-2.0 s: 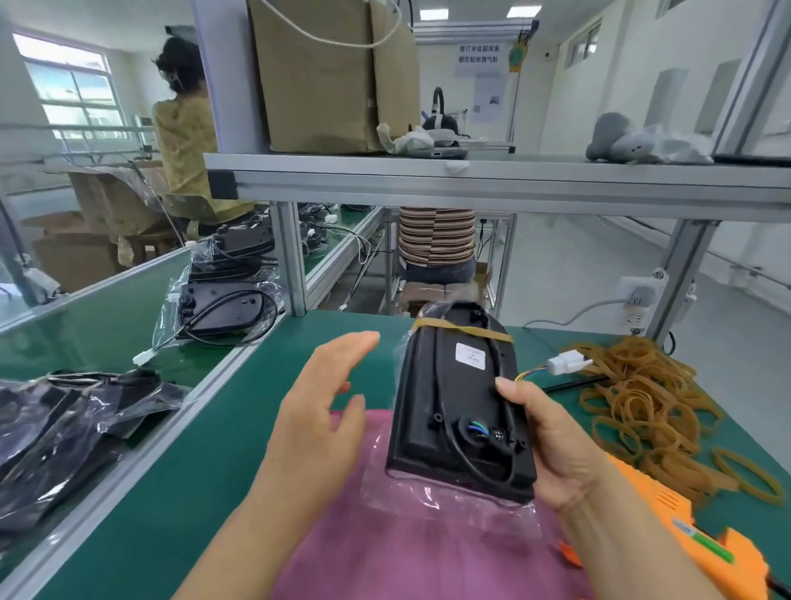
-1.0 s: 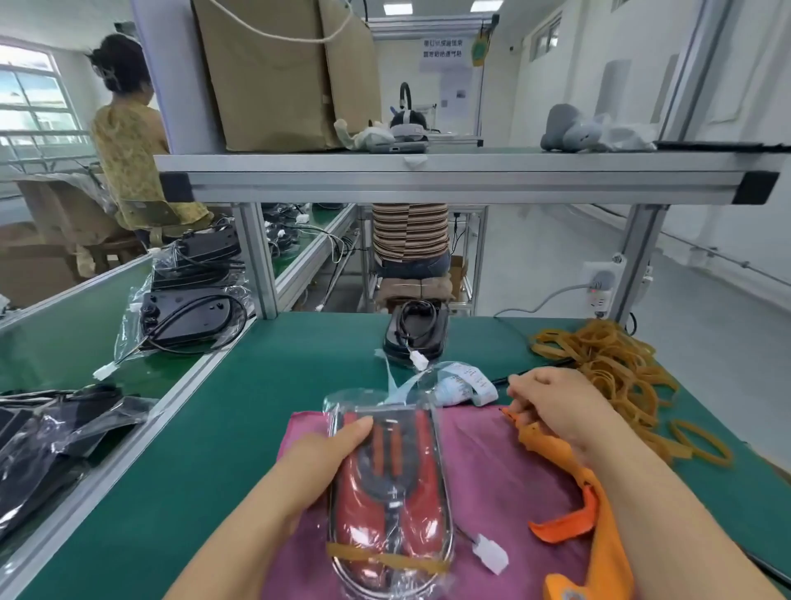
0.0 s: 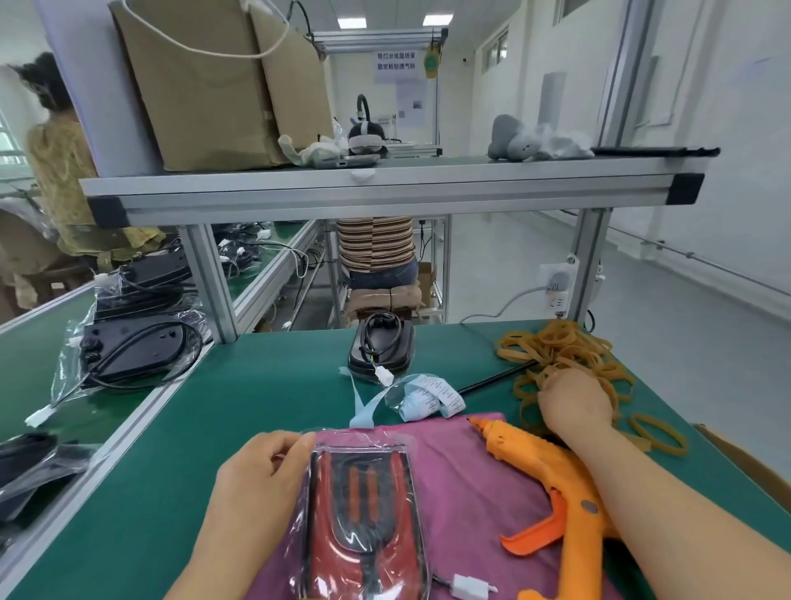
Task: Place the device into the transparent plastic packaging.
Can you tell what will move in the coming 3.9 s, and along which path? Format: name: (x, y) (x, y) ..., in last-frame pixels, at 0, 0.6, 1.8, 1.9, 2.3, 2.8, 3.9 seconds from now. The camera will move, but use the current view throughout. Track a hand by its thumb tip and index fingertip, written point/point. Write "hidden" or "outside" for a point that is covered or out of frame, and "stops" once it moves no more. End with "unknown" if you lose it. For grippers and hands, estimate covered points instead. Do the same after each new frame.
red and black device in clear plastic bag: (363, 526) (363, 526) (363, 526) (363, 526) (354, 539) (360, 479) (368, 497)
tan rubber band: hidden hidden (290, 436) (291, 430) (251, 426) (263, 414) (343, 424)
left hand: (310, 432)/(315, 453) (316, 426)/(324, 437) (265, 401)/(274, 406) (255, 412)/(273, 405) (259, 418)/(272, 419) (274, 391)/(310, 398) (352, 449)/(363, 408)
right hand: (555, 392)/(550, 403) (544, 401)/(543, 410) (384, 421)/(415, 443) (376, 435)/(400, 453) (362, 462)/(370, 460) (367, 398)/(373, 381) (337, 385)/(353, 385)

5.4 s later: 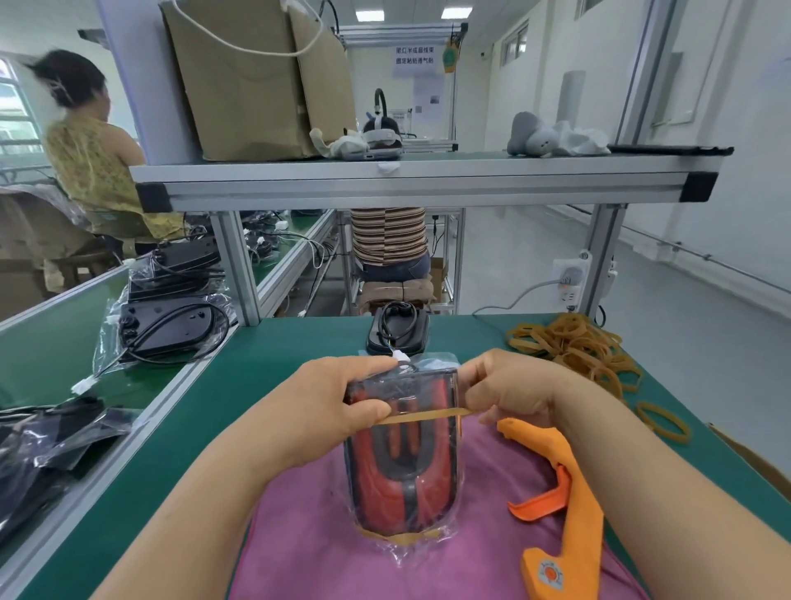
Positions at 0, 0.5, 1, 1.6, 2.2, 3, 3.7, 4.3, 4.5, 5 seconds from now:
red and black device in clear plastic bag: (403, 455) (396, 455) (408, 458) (418, 463) (419, 467) (406, 466) (273, 407) (306, 386) (307, 392) (383, 446)
tan rubber band: (420, 416) (405, 422) (397, 420) (409, 414) (408, 415) (396, 432) (286, 396) (293, 374) (297, 386) (385, 443)
left hand: (387, 404)/(404, 348) (375, 417)/(382, 354) (359, 459)/(344, 400) (362, 412)/(373, 392) (376, 424)/(369, 424) (365, 422)/(368, 407) (247, 397)/(237, 361) (199, 457)/(241, 374) (229, 376)/(262, 371) (369, 433)/(369, 425)
right hand: (473, 411)/(441, 417) (447, 336)/(447, 332) (387, 337)/(406, 370) (414, 333)/(424, 386) (421, 331)/(420, 379) (402, 342)/(426, 382) (387, 358)/(365, 373) (324, 357)/(311, 338) (323, 365)/(315, 330) (400, 420)/(388, 406)

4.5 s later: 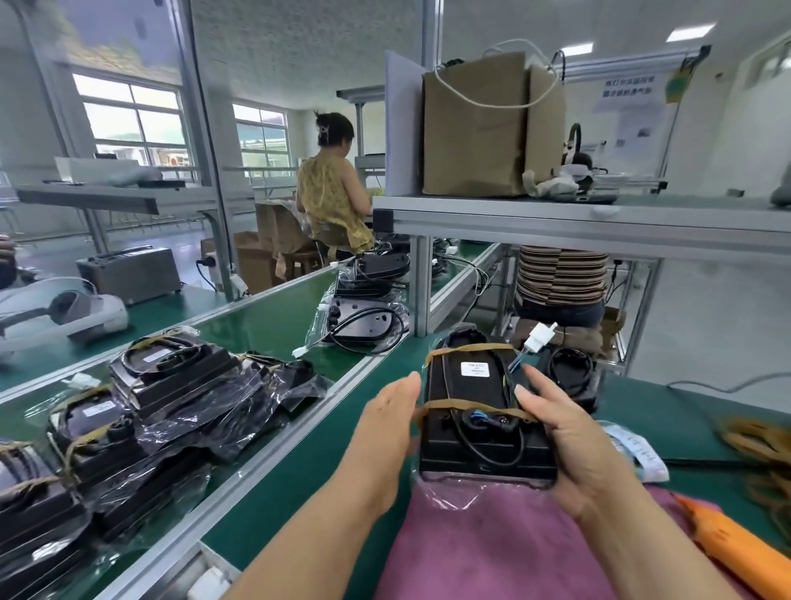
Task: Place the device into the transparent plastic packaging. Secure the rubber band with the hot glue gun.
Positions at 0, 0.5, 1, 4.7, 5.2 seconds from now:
red and black device in clear plastic bag: (484, 414) (543, 496) (544, 515) stops
tan rubber band: (476, 406) (546, 494) (545, 510) (523, 502) (526, 502)
orange hot glue gun: (744, 547) (744, 547) (744, 547) (785, 594) outside
left hand: (425, 378)/(450, 382) (532, 476)/(531, 469) (498, 463)/(508, 495) (503, 477)/(507, 471) (503, 478)/(506, 471)
right hand: (508, 394)/(500, 359) (569, 477)/(557, 456) (740, 591)/outside outside outside

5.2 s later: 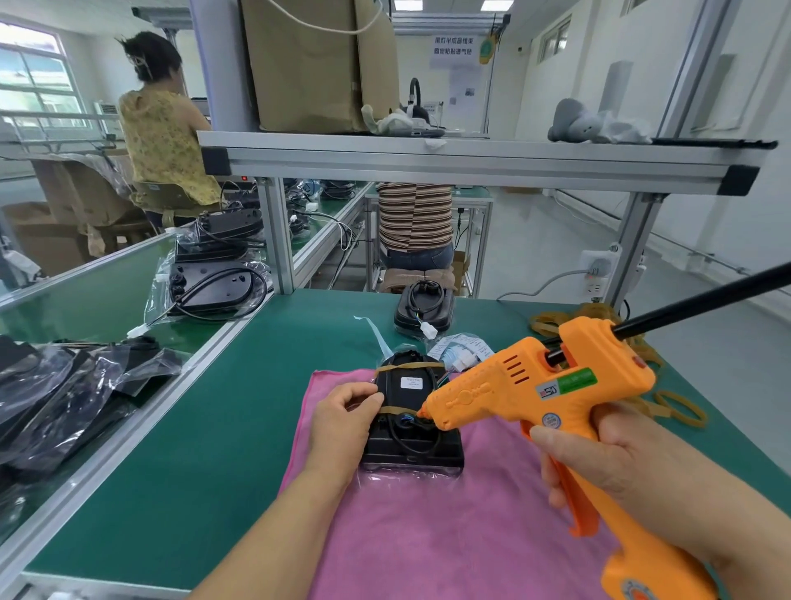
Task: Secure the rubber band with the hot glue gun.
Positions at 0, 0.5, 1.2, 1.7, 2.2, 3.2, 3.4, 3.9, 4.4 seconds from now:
red and black device in clear plastic bag: (412, 418) (413, 419) (412, 418) (412, 418) (414, 417) (414, 417) (414, 417) (404, 403) (157, 293)
tan rubber band: (399, 411) (394, 411) (396, 411) (400, 411) (416, 415) (416, 415) (416, 415) (393, 405) (157, 301)
orange hot glue gun: (562, 390) (549, 389) (550, 387) (556, 388) (625, 399) (588, 428) (594, 427) stops
left hand: (379, 397)/(380, 390) (378, 397)/(379, 390) (378, 398)/(379, 390) (379, 397)/(380, 390) (378, 398)/(382, 391) (379, 400)/(381, 391) (377, 399)/(381, 391) (376, 380)/(396, 377) (74, 260)/(138, 277)
right hand: (538, 423)/(542, 471) (518, 424)/(525, 466) (516, 420)/(521, 459) (527, 416)/(531, 459) (612, 407)/(588, 412) (594, 424)/(610, 455) (497, 388)/(495, 394) (410, 381)/(413, 370) (191, 231)/(223, 226)

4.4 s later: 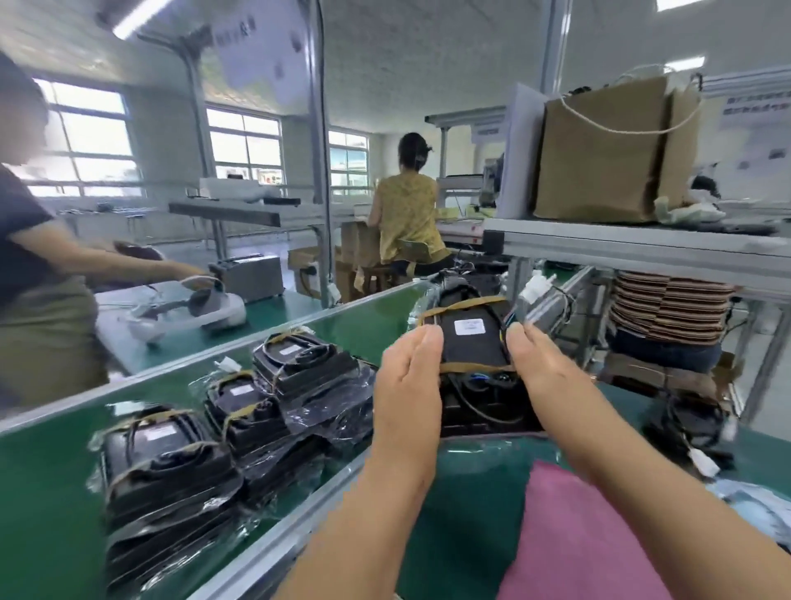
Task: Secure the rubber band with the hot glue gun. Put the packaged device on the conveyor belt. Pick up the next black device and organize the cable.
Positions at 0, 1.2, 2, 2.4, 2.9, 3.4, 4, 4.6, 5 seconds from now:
red and black device in clear plastic bag: (476, 361) (187, 383) (206, 391) (211, 398) hidden hidden hidden hidden hidden
black device with coiled cable: (687, 429) (687, 429) (687, 429) (687, 429) (687, 429) (687, 429) (697, 427) (693, 395) (704, 378)
tan rubber band: (475, 367) (189, 381) (208, 376) (207, 384) hidden hidden hidden hidden hidden
left hand: (439, 328)/(460, 343) (140, 355)/(173, 373) (166, 347)/(174, 351) (373, 322)/(366, 307) (602, 348)/(584, 335) (695, 384)/(661, 362) (673, 399)/(647, 408) (666, 391)/(665, 386) (668, 368)/(650, 341)
right hand: (512, 319)/(516, 309) (233, 367)/(228, 359) (244, 338)/(229, 367) (390, 321)/(378, 342) (646, 361)/(625, 372) (756, 412)/(736, 426) (744, 420)/(732, 442) (739, 423)/(742, 423) (743, 414)/(740, 399)

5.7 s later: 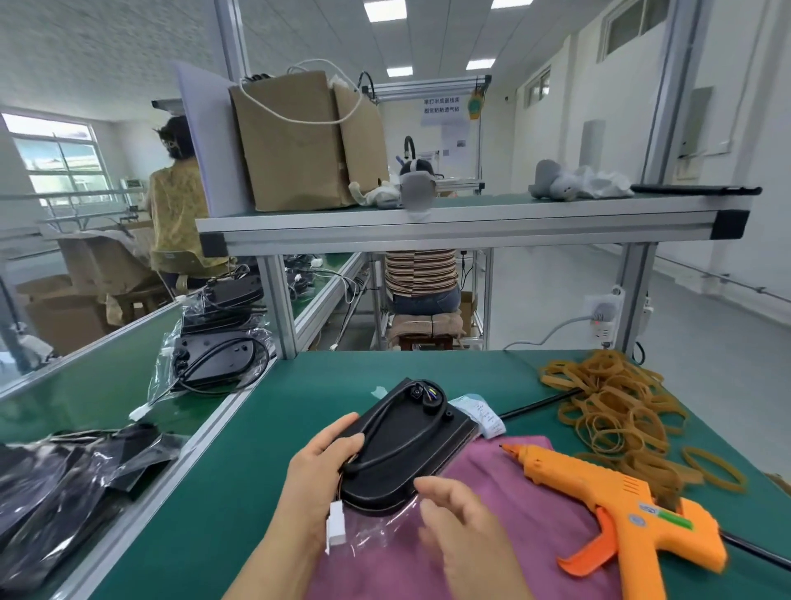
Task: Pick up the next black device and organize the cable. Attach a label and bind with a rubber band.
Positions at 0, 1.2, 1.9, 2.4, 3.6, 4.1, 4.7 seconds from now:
black device with coiled cable: (402, 445) (415, 568) (443, 536) (448, 540) (448, 540) (457, 564) (459, 565)
strip of labels on blue backing: (477, 413) (477, 413) (463, 416) (460, 415) (463, 413) (467, 419) (467, 419)
small white label: hidden hidden hidden hidden (441, 446) (439, 509) (438, 513)
left hand: (363, 442)/(363, 415) (407, 492)/(431, 484) (419, 420)/(412, 417) (438, 441)/(440, 419) (437, 439)/(431, 432) (428, 502)/(430, 466) (439, 499)/(424, 472)
right hand: (414, 513)/(403, 492) (403, 523)/(398, 468) (441, 494)/(448, 497) (450, 403)/(437, 415) (460, 418)/(450, 417) (434, 470)/(434, 463) (435, 477)/(435, 466)

